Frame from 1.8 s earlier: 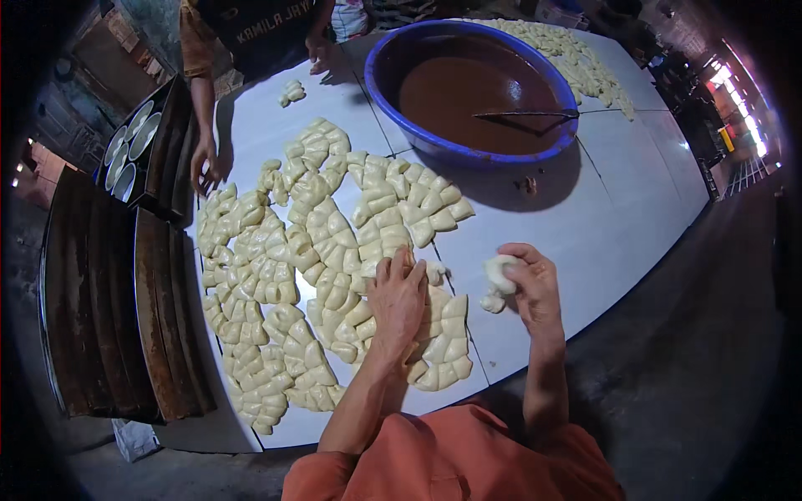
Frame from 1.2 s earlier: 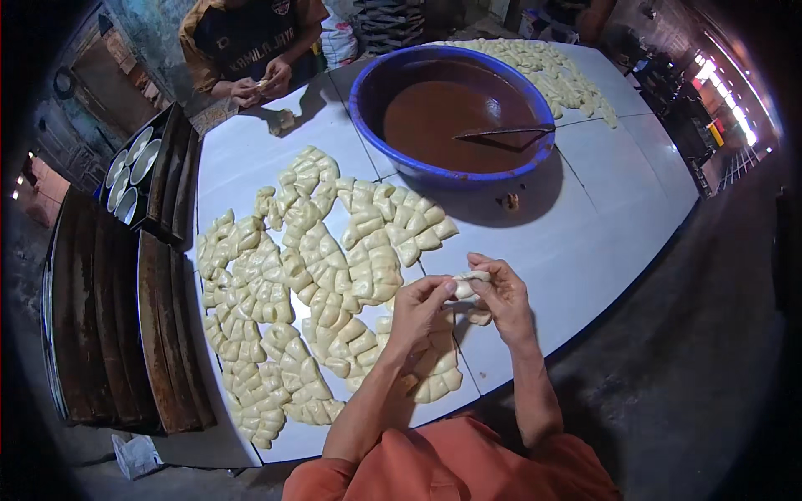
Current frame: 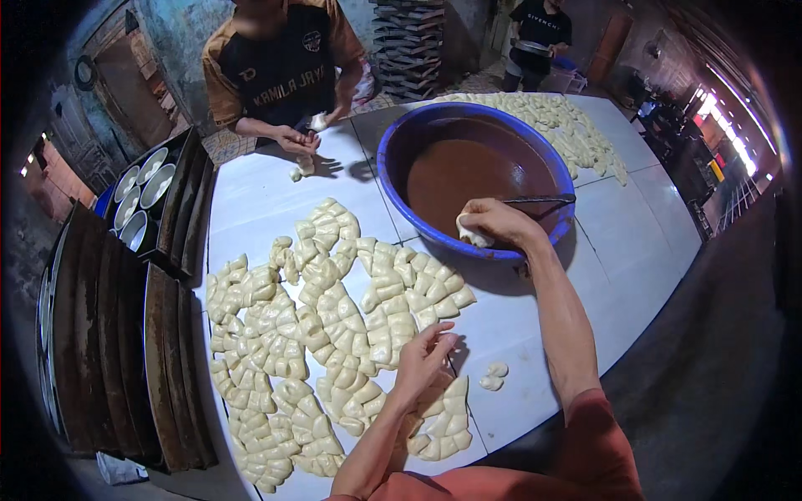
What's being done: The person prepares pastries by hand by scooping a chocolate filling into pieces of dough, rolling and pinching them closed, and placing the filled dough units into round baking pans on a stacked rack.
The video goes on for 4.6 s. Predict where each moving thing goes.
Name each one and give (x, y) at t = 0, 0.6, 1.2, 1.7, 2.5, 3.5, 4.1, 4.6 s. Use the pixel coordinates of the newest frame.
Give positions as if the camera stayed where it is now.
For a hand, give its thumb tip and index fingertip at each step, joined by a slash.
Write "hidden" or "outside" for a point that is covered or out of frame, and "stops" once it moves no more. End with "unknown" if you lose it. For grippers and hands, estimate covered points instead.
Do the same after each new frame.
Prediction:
pale dough piece: (472, 230) (480, 235) (475, 314) (469, 331) (477, 345) hidden hidden hidden
pale dough piece: hidden hidden hidden hidden hidden hidden (490, 371) (492, 354)
left hand: (449, 336)/(451, 324) (469, 315)/(472, 303) (450, 317)/(453, 310) (466, 314)/(469, 310) (469, 338)/(475, 337) (443, 402)/(441, 364) (485, 388)/(478, 364) (496, 359)/(482, 319)
right hand: (460, 228)/(460, 231) (478, 219)/(477, 226) (486, 321)/(489, 299) (473, 330)/(468, 317) (481, 347)/(484, 332) (454, 389)/(458, 375) (498, 373)/(498, 359) (488, 356)/(493, 333)

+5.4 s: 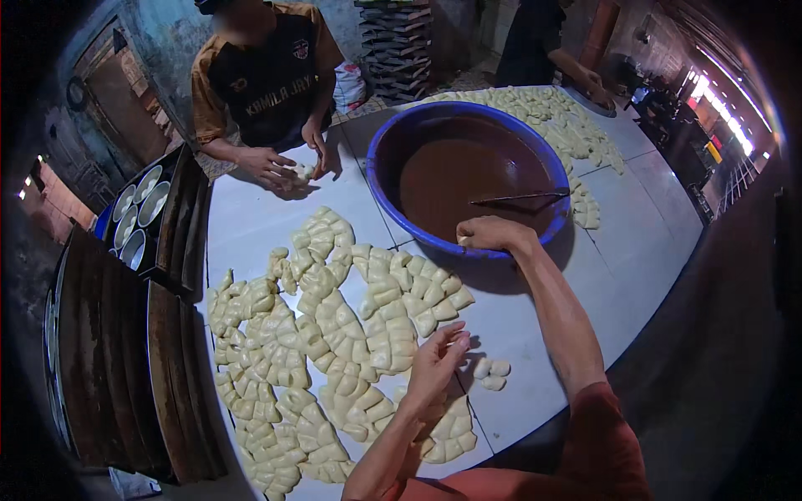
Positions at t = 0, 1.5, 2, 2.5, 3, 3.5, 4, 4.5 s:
pale dough piece: (465, 239) (489, 337) (487, 350) (502, 357) (499, 368) (499, 368) hidden hidden
pale dough piece: hidden hidden hidden hidden hidden (509, 388) (497, 374) (480, 333)
left hand: (465, 340)/(463, 324) (485, 335)/(487, 326) (484, 351)/(488, 338) (500, 345)/(500, 346) (438, 369)/(429, 352) (441, 419)/(443, 388) (484, 375)/(484, 362) (507, 337)/(489, 303)
right hand: (464, 237)/(467, 233) (494, 338)/(493, 335) (497, 351)/(495, 343) (507, 358)/(513, 344) (509, 360)/(513, 348) (502, 388)/(505, 380) (490, 381)/(493, 369) (500, 315)/(493, 307)

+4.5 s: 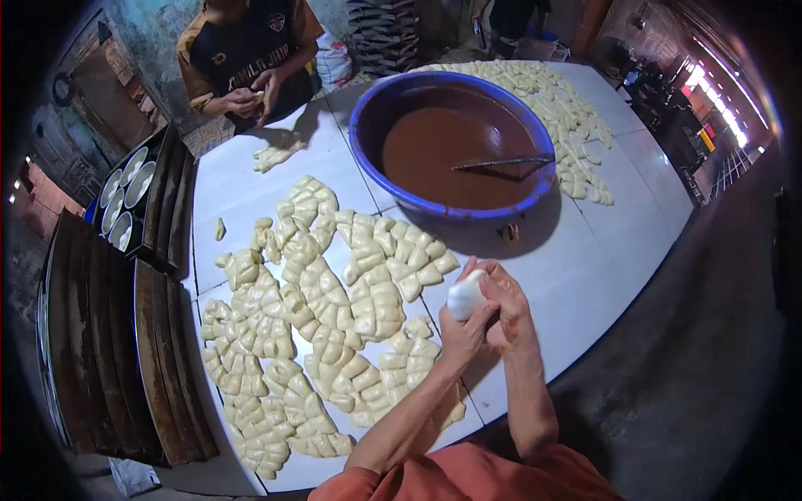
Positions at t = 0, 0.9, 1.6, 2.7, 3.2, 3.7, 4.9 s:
pale dough piece: (466, 294) (471, 219) (462, 313) (503, 340) stops
pale dough piece: hidden hidden hidden (459, 409) (459, 409) (464, 395) (463, 262)
left hand: (495, 299)/(475, 266) (443, 273)/(453, 265) (456, 299)/(457, 291) (480, 325)/(486, 321) (423, 349)/(418, 335) (448, 414)/(447, 383) (488, 280)/(471, 246)
right hand: (486, 274)/(479, 267) (464, 192)/(459, 198) (461, 311)/(460, 299) (513, 343)/(516, 328) (508, 342)/(513, 335) (467, 392)/(473, 386) (478, 236)/(476, 236)

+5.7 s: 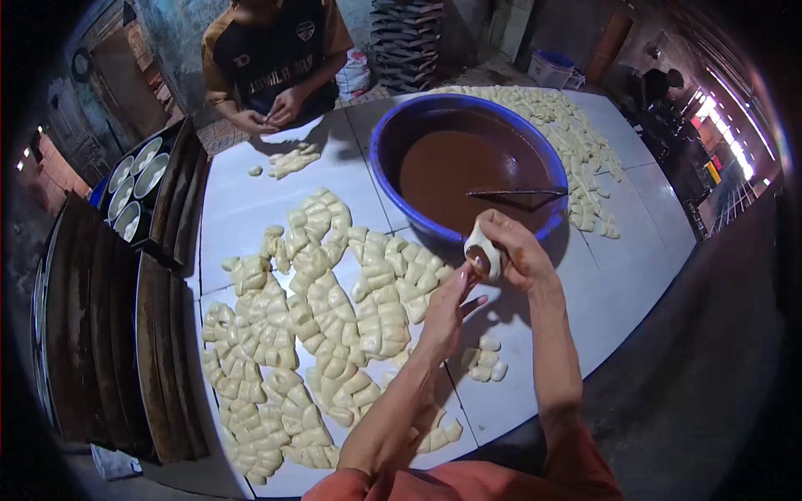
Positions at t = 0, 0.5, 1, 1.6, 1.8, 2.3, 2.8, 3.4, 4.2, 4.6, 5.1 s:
pale dough piece: (481, 254) (465, 307) (475, 325) (487, 348) (500, 351) hidden hidden hidden hidden hidden hidden
cluster of small filled dough buns: (484, 359) (484, 359) (484, 359) (484, 359) (484, 359) (489, 360) (485, 353) (359, 365) hidden (85, 235) (66, 251)
left hand: (467, 276)/(479, 269) (462, 312)/(463, 302) (470, 311)/(473, 307) (486, 331)/(486, 336) (494, 331)/(489, 336) (486, 341)/(487, 335) (482, 366)/(474, 335) (359, 389)/(333, 329) unknown
right hand: (488, 223)/(484, 229) (471, 321)/(472, 303) (474, 337)/(478, 315) (487, 339)/(496, 326) (505, 357)/(509, 344) (504, 352)/(507, 351) (492, 347)/(499, 333) (369, 362)/(363, 341) unknown

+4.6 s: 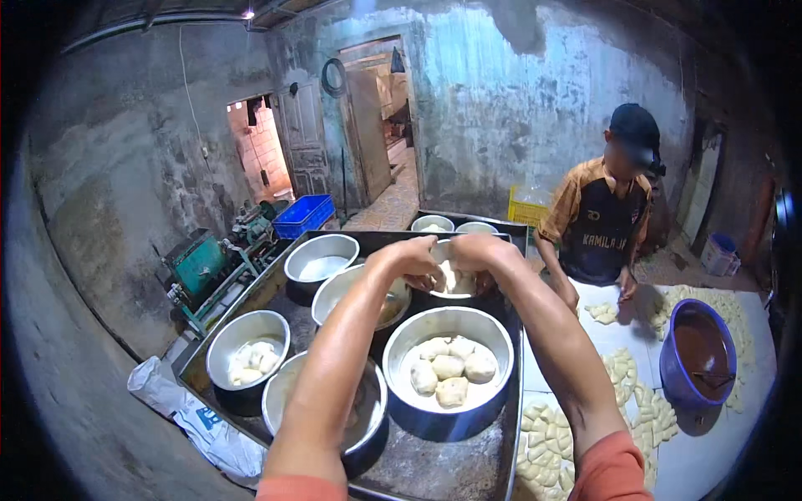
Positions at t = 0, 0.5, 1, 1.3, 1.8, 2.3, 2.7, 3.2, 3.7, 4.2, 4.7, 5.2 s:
pale dough piece: hidden hidden outside outside outside (673, 489) (695, 441) (711, 385) (700, 387) (696, 428) (688, 441) (689, 450)
left hand: (437, 283)/(434, 246) (439, 261)/(445, 233) unknown
right hand: (465, 271)/(467, 263) (515, 250)/(517, 242) (689, 477)/(691, 476) outside outside (662, 496)/(665, 489) (683, 474)/(689, 463) (709, 379)/(707, 379) (697, 387)/(694, 389) (703, 422)/(701, 419) (682, 448)/(682, 444) (683, 456)/(687, 450)

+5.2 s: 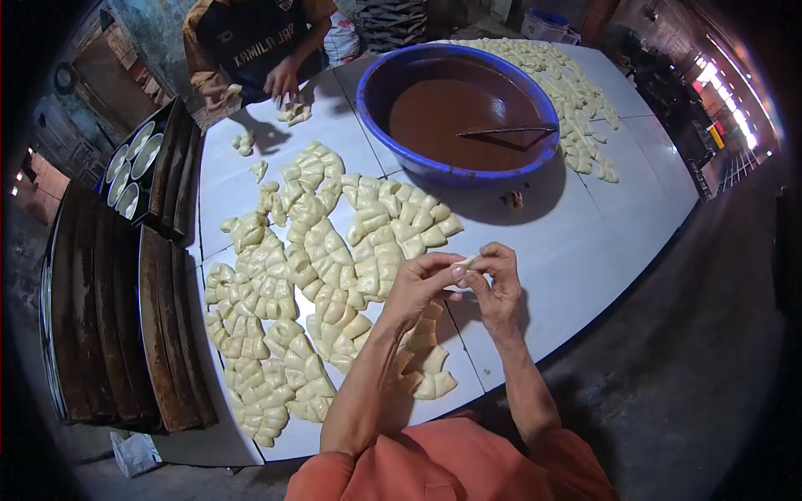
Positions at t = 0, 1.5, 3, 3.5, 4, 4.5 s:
pale dough piece: (467, 268) (469, 307) (469, 307) (469, 307) (469, 307) hidden
pale dough piece: hidden (497, 290) (455, 162) (465, 222) (449, 252) (448, 265)
left hand: (458, 270)/(465, 261) (422, 328)/(418, 298) (441, 258)/(441, 249) (442, 226)/(459, 224) (440, 253)/(444, 246) (445, 263)/(449, 258)
right hand: (466, 278)/(470, 265) (491, 296)/(495, 277) (452, 164)/(451, 165) (480, 199)/(472, 195) (449, 269)/(452, 257) (448, 287)/(449, 261)

